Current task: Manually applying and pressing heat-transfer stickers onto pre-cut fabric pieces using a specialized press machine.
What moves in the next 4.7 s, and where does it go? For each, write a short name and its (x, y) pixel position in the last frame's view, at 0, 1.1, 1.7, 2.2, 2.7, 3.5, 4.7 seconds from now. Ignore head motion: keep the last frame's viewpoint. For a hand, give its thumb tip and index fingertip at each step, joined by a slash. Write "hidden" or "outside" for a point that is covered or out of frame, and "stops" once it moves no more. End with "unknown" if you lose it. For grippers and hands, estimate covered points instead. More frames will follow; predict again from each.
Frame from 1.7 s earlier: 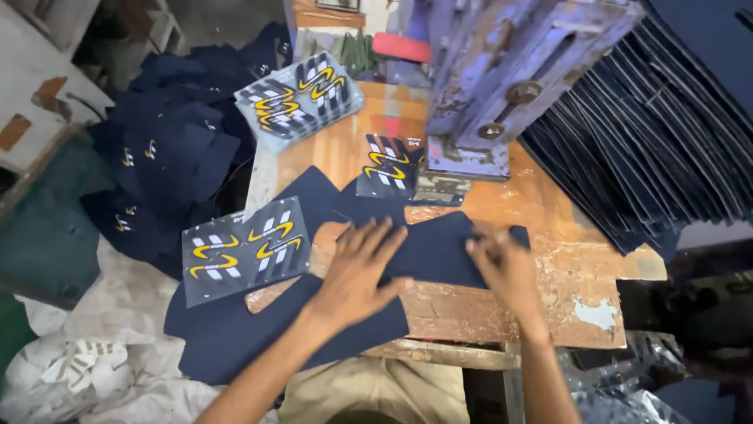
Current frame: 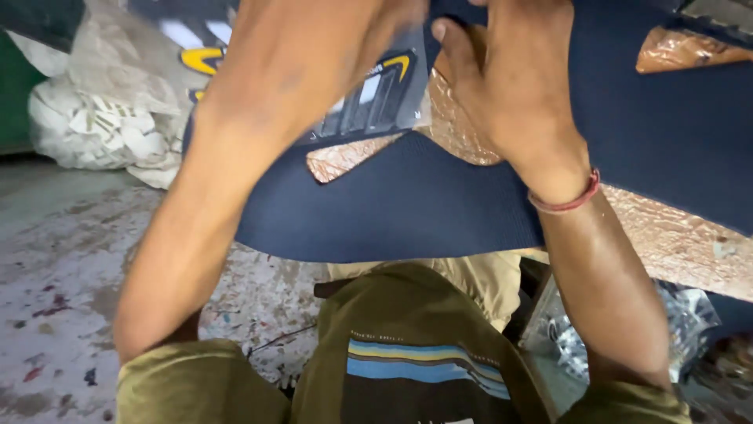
navy fabric shoe upper: (376, 200) outside hidden hidden hidden hidden hidden
navy fabric shoe upper: (671, 130) (671, 130) (671, 130) (583, 152) (397, 168) (475, 245) (475, 245)
navy fabric shoe upper: hidden hidden hidden hidden hidden (563, 231) (613, 142)
clear sheet of yellow and white logo stickers: (306, 77) outside outside outside (749, 293) (749, 293) outside
clear sheet of yellow and white logo stickers: outside outside outside outside (347, 38) (353, 67) (353, 67)
left hand: (397, 20)/outside (85, 61)/(72, 46) outside (547, 30)/outside (299, 79)/outside (561, 213)/(583, 91) (586, 122)/(619, 55)
right hand: (448, 34)/(471, 7) outside (746, 243)/(740, 261) (747, 261)/(750, 270) unknown

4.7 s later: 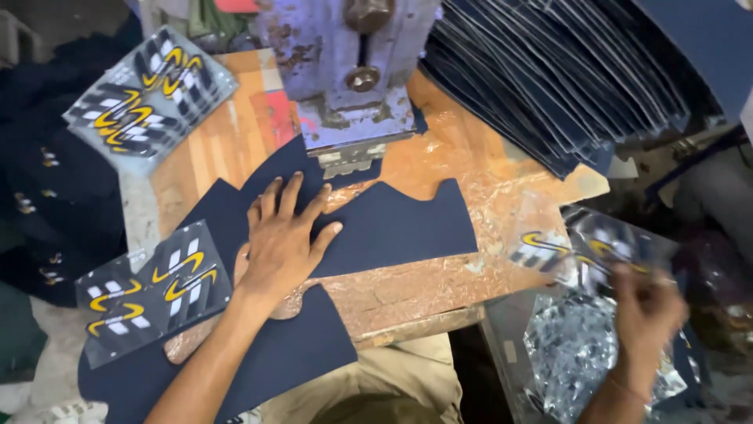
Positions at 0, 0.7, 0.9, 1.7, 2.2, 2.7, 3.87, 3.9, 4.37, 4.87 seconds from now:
navy fabric shoe upper: (212, 365) (212, 365) (212, 365) (212, 365) (212, 365) (204, 359) (231, 323) (229, 334) (20, 249) hidden
clear sheet of yellow and white logo stickers: (588, 250) (375, 159) (388, 154) (387, 150) (390, 154) (381, 156) stops
clear sheet of yellow and white logo stickers: (153, 291) (153, 291) (153, 291) (153, 291) (153, 291) (149, 310) (373, 303) (397, 285) (452, 198) (489, 219)
left hand: (337, 222)/(325, 183) (345, 229)/(323, 183) (346, 226)/(314, 175) (346, 221)/(319, 170) (342, 225)/(320, 176) (151, 295)/(119, 275) (286, 331)/(238, 283) (265, 341)/(206, 290) (53, 334)/(40, 318) (292, 287)/(276, 260)
right hand: (613, 269)/(616, 273) (424, 154)/(421, 136) (431, 147)/(429, 128) (433, 138)/(433, 119) (438, 146)/(435, 124) (437, 233)/(438, 228) (446, 281)/(429, 284) (458, 268)/(445, 269) (427, 241)/(443, 222) (467, 240)/(477, 227)

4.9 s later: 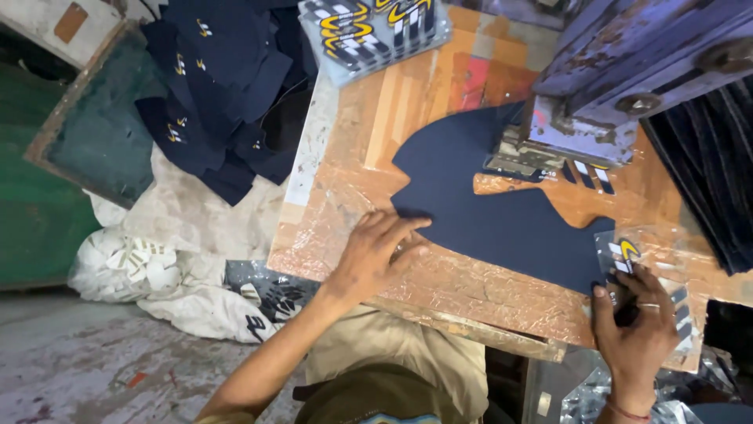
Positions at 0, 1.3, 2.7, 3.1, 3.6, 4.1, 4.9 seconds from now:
navy fabric shoe upper: (488, 212) (356, 250) (310, 278) stops
clear sheet of yellow and white logo stickers: (559, 171) (385, 194) (330, 197) stops
clear sheet of yellow and white logo stickers: (641, 283) (707, 349) (707, 349) (664, 325) (501, 224) (533, 173) (551, 169)
left hand: (425, 251)/(424, 220) (326, 188)/(306, 172) (501, 177)/(484, 110) (486, 211)/(489, 169) (479, 218)/(493, 173) (485, 217)/(482, 177) (470, 174)/(486, 120)
right hand: (604, 291)/(622, 284) outside (581, 190)/(606, 169) (663, 351)/(700, 365) (562, 271)/(567, 249) (590, 178)/(601, 159) (608, 183)/(621, 166)

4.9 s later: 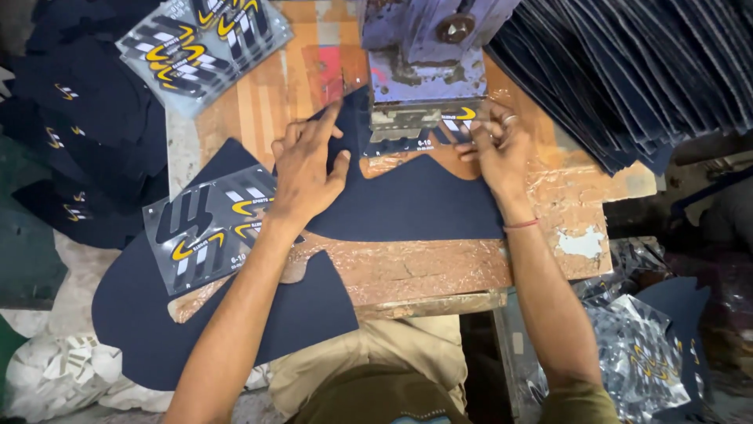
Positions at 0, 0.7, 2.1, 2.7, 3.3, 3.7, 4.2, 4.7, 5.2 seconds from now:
navy fabric shoe upper: (212, 330) (212, 330) (205, 328) (358, 302) (315, 282) (29, 164) hidden hidden hidden
clear sheet of yellow and white logo stickers: (214, 230) (214, 230) (182, 245) (344, 227) (437, 269) (473, 200) (666, 355) (707, 379) (707, 379)
clear sheet of yellow and white logo stickers: (424, 127) (426, 123) (438, 120) stops
clear sheet of yellow and white logo stickers: hidden hidden hidden hidden hidden hidden (208, 43) (206, 32) (363, 262)
left hand: (346, 158)/(338, 102) (355, 161)/(359, 128) (143, 250)/(119, 255) (322, 192)/(317, 171) (289, 257)/(230, 189) (70, 240)/(66, 232) (176, 69)/(134, 37) (157, 45)/(131, 21) (312, 254)/(315, 235)
right hand: (476, 123)/(483, 104) (477, 116)/(483, 98) (477, 242)/(489, 217) (383, 196)/(377, 186) (499, 272)/(498, 262) (522, 204)/(533, 191) (691, 357)/(711, 349) (496, 246)/(503, 235) (436, 252)/(446, 215)

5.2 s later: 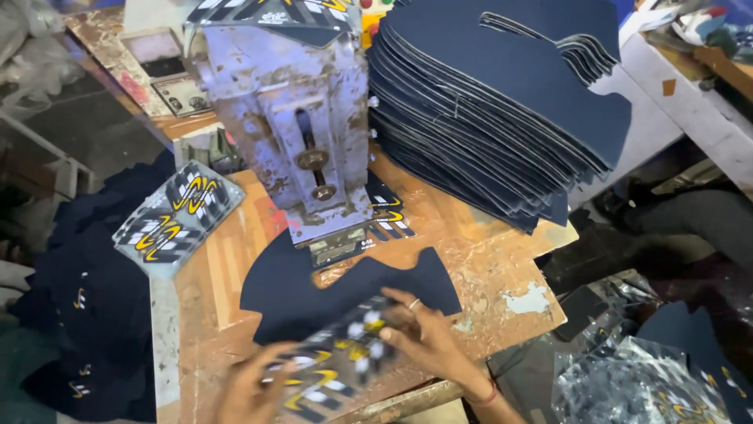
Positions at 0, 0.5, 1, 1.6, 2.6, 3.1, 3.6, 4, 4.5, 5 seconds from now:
navy fabric shoe upper: (335, 297) (347, 306) (234, 390) (190, 399) stops
navy fabric shoe upper: hidden hidden hidden (565, 86) (343, 319) (339, 283) (332, 283) (317, 277) stops
clear sheet of yellow and white logo stickers: (371, 224) (373, 214) (215, 323) (196, 338) stops
clear sheet of yellow and white logo stickers: (335, 359) (482, 285) (492, 287) (492, 287) (492, 287) (492, 287) (542, 290) (308, 318) (340, 267) (311, 231)
left hand: (287, 364)/(288, 345) (298, 236)/(284, 229) (153, 360)/(121, 357) (248, 331)/(245, 276) (331, 295)/(294, 246) (324, 253)/(288, 215) (321, 288)/(312, 257) (320, 298)/(311, 259) (321, 293)/(309, 247) (335, 292)/(307, 251)
right hand: (393, 332)/(394, 297) (522, 263)/(529, 251) (506, 103)/(539, 41) (558, 203)/(548, 173) (377, 292)/(376, 247) (367, 244)/(371, 212) (583, 297)/(588, 287) (388, 326)/(375, 303) (376, 251)/(364, 233) (367, 226)/(365, 210)

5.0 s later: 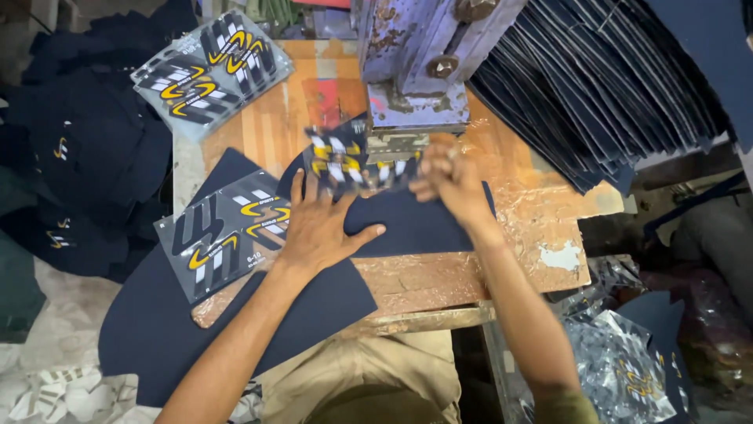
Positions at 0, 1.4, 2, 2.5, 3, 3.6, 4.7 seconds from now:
navy fabric shoe upper: (229, 336) (229, 336) (229, 336) (229, 336) (234, 295) (351, 314) (49, 271)
clear sheet of yellow and white logo stickers: (224, 236) (224, 236) (224, 236) (224, 236) (186, 241) (336, 249) (460, 225)
clear sheet of yellow and white logo stickers: (359, 159) (345, 136) (337, 143) stops
left hand: (382, 233)/(360, 181) (382, 235)/(357, 174) (382, 314)/(369, 260) (383, 317)/(371, 263) (172, 235)/(131, 227) (320, 231)/(300, 179) (42, 310)/(45, 304)
right hand: (425, 171)/(425, 152) (418, 174)/(420, 170) (433, 266)/(435, 260) (438, 265)/(441, 262) (437, 268)/(456, 248) (387, 240)/(381, 217) (499, 228)/(504, 218)

